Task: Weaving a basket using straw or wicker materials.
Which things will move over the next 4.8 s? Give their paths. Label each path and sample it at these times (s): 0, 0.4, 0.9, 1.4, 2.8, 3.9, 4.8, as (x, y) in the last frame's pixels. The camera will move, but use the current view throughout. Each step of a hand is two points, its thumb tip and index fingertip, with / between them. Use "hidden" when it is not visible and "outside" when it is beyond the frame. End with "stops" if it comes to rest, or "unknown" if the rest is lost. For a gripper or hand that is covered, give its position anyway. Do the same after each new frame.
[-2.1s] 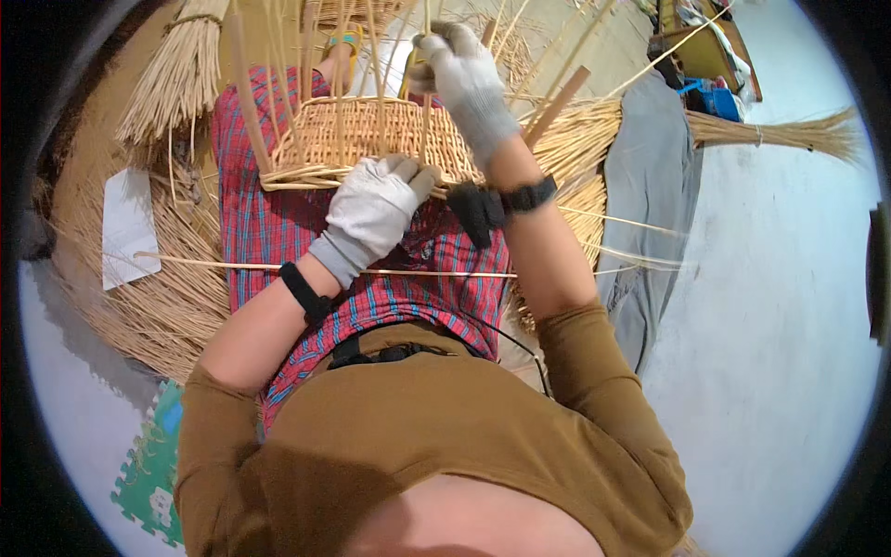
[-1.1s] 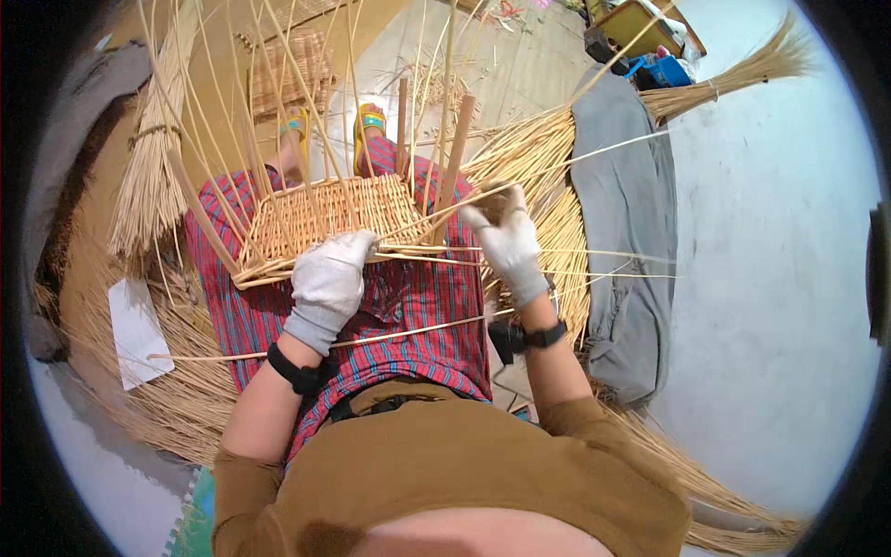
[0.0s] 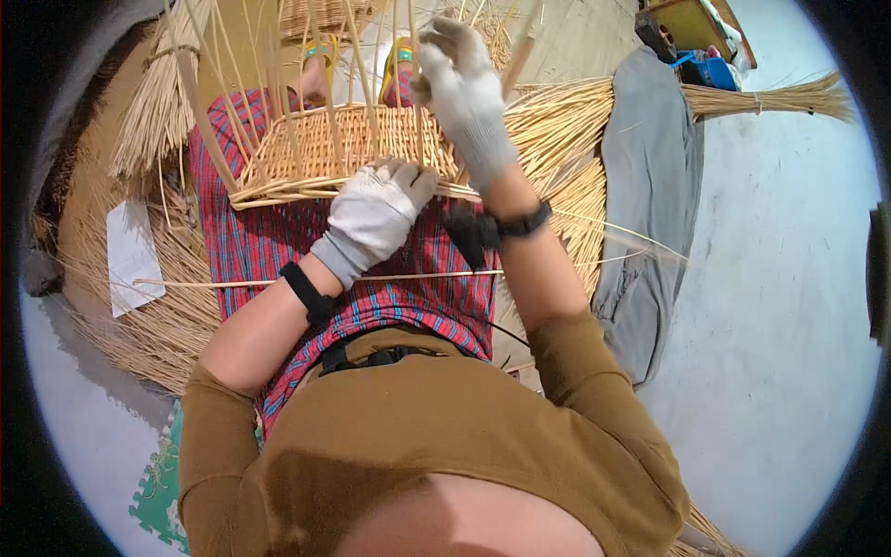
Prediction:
unfinished wicker basket: (354, 150) (357, 149) (343, 144) (318, 149) (339, 186) (345, 150) (350, 149)
left hand: (413, 204)/(425, 182) (416, 198)/(426, 175) (396, 162)/(417, 131) (437, 115)/(419, 97) (400, 273)/(382, 193) (293, 177)/(287, 162) (287, 171)/(280, 162)
right hand: (430, 47)/(425, 46) (500, 200)/(475, 204) (409, 39)/outside (430, 166)/(449, 144) (474, 160)/(483, 138) (373, 201)/(365, 176) (347, 93)/(358, 45)

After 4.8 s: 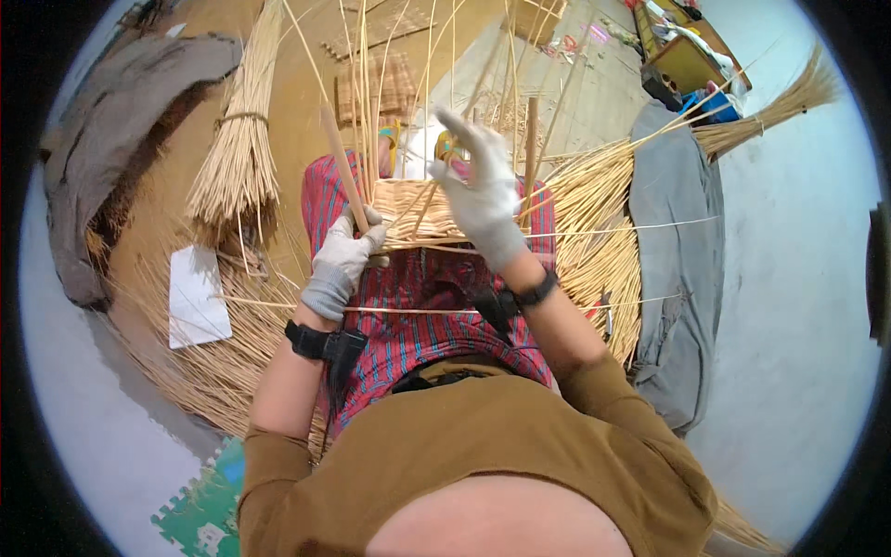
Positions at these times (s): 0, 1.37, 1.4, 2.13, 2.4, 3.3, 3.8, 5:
unfinished wicker basket: (434, 212) (438, 211) (437, 210) (420, 216) (414, 209) (432, 205) (439, 212) (422, 208)
left hand: (384, 226)/(376, 219) (401, 220)/(373, 225) (401, 221)/(371, 226) (387, 218)/(356, 220) (379, 245)/(384, 202) (403, 254)/(428, 229) (410, 245)/(432, 223) (445, 232)/(465, 196)
right hand: (440, 165)/(448, 130) (466, 197)/(483, 186) (471, 203)/(487, 189) (356, 160)/(372, 162) (374, 147)/(387, 156) (537, 221)/(560, 184) (442, 148)/(456, 109) (473, 123)/(489, 69)

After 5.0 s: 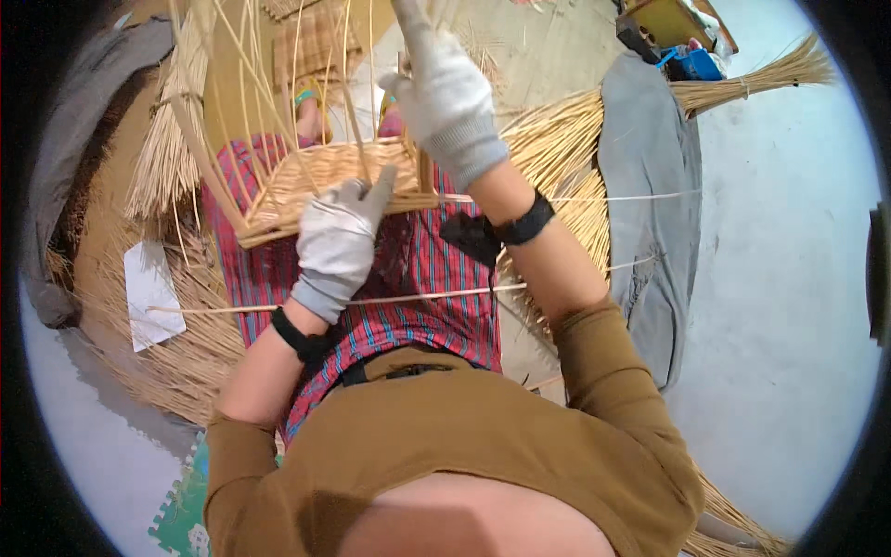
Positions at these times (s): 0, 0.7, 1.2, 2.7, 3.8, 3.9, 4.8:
unfinished wicker basket: (334, 181) (310, 194) (312, 185) (346, 175) (346, 189) stops
left hand: (364, 206)/(384, 161) (372, 208)/(377, 182) (390, 197)/(385, 166) (283, 213)/(285, 187) (287, 200)/(293, 185) stops
right hand: (382, 75)/(400, 7) (404, 204)/(417, 183) (430, 189)/(431, 182) (382, 211)/(389, 156) (320, 166)/(319, 179) (259, 100)/(266, 97) (331, 231)/(317, 220)

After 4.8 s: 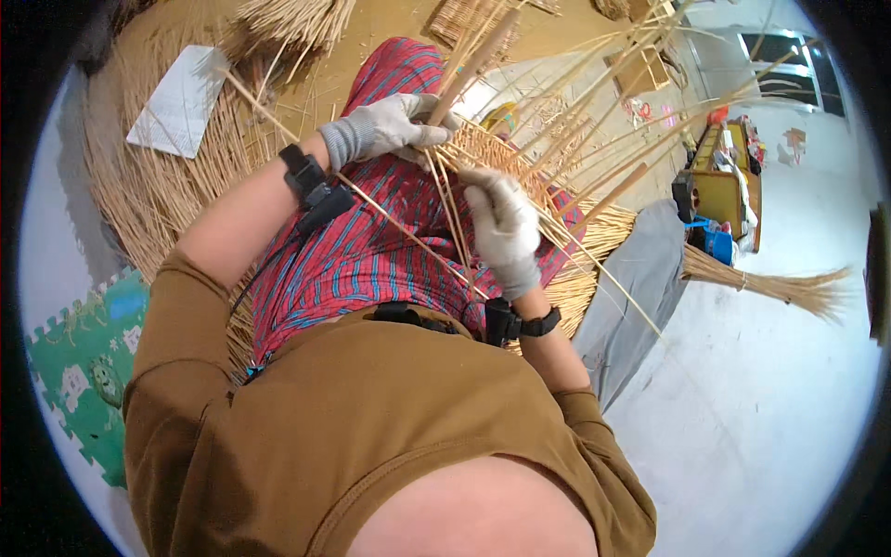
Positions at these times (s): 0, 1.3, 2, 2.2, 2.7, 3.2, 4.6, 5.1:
unfinished wicker basket: (498, 167) (505, 162) (500, 165) (501, 162) (489, 155) (485, 156) (485, 162) (473, 153)
left hand: (451, 137)/(454, 128) (440, 142)/(434, 134) (443, 154)/(428, 140) (455, 146)/(428, 133) (442, 143)/(416, 131) (440, 143)/(410, 129) (442, 145)/(412, 127) (444, 143)/(414, 123)
right hand: (472, 187)/(468, 171) (495, 169)/(518, 123) (457, 170)/(463, 115) (453, 206)/(440, 167) (533, 183)/(524, 171) (536, 96)/(576, 53) (477, 148)/(481, 151) (476, 133)/(481, 142)

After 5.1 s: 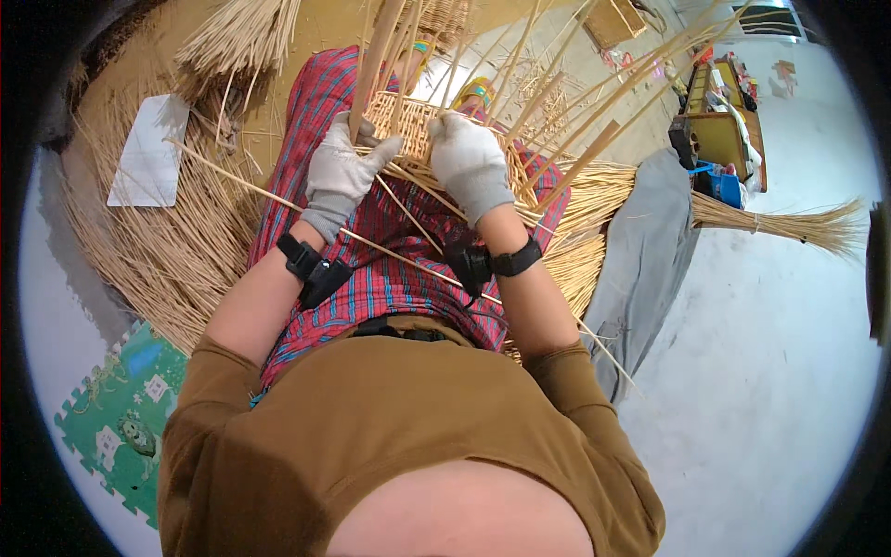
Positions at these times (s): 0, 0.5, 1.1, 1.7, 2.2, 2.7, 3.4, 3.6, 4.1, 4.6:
unfinished wicker basket: (434, 145) (443, 142) (457, 152) (451, 151) stops
left hand: (399, 142)/(367, 126) (400, 157)/(396, 113) (407, 157)/(432, 147) (413, 154)/(440, 127) (405, 156)/(426, 134) (420, 180)/(439, 137) (439, 181)/(462, 161) (439, 178)/(461, 159) (438, 181)/(467, 160) (441, 195)/(475, 146)
right hand: (431, 123)/(442, 131) (426, 118)/(433, 127) (528, 137)/(544, 104) (463, 85)/(473, 32) (427, 58)/outside (512, 168)/(521, 119) (509, 136)/(525, 97) (512, 139)/(531, 96) (524, 139)/(551, 104) (520, 125)/(549, 83)

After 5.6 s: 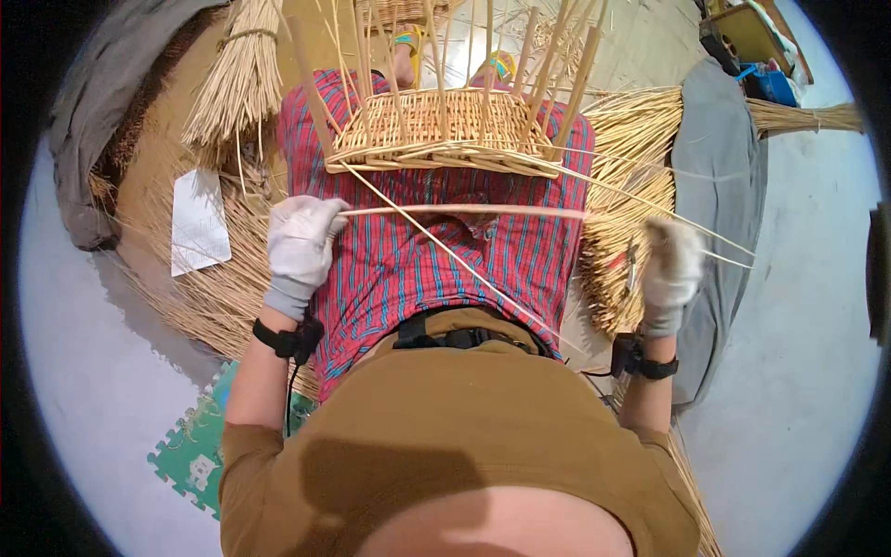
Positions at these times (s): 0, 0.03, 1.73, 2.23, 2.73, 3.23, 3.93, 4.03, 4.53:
long wicker strand: (529, 210) (537, 205) (634, 243) (634, 194) (625, 203) (612, 208) (516, 71) (559, 81) (714, 149)
left hand: (342, 218)/(341, 188) (342, 218)/(342, 192) (447, 226)/(444, 220) (454, 223)/(447, 217) (453, 230)/(447, 221) (462, 229)/(461, 214) (463, 162)/(497, 120) (464, 161)/(498, 123) (488, 172)/(496, 148)
right hand: (643, 230)/(641, 218) (651, 229)/(652, 218) (571, 212)/(585, 214) (563, 177)/(571, 179) (574, 184)/(567, 172) (507, 174)/(503, 168) (499, 31)/outside (522, 64)/(514, 20) (528, 108)/(537, 101)

